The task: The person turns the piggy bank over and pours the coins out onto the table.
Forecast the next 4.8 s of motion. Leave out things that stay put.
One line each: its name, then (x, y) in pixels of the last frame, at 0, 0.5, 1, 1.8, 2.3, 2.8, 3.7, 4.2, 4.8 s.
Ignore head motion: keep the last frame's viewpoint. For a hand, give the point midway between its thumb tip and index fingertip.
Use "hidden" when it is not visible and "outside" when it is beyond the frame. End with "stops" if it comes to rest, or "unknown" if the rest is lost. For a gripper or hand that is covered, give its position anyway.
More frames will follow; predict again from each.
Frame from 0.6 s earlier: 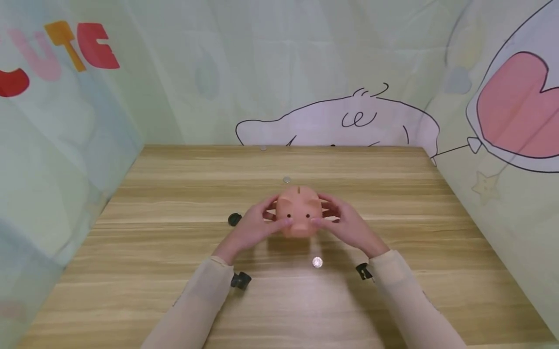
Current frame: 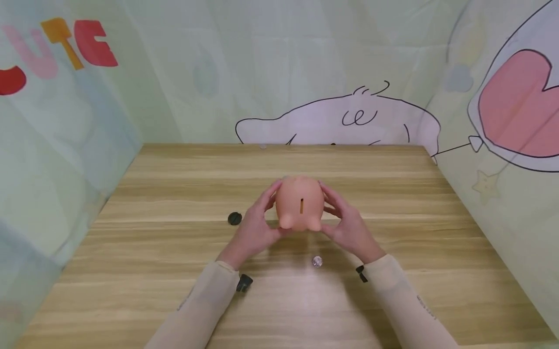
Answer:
pink piggy bank: (300, 204) (301, 205) (302, 212) (304, 212) (304, 207) (303, 205) (303, 218) (301, 212) (304, 202)

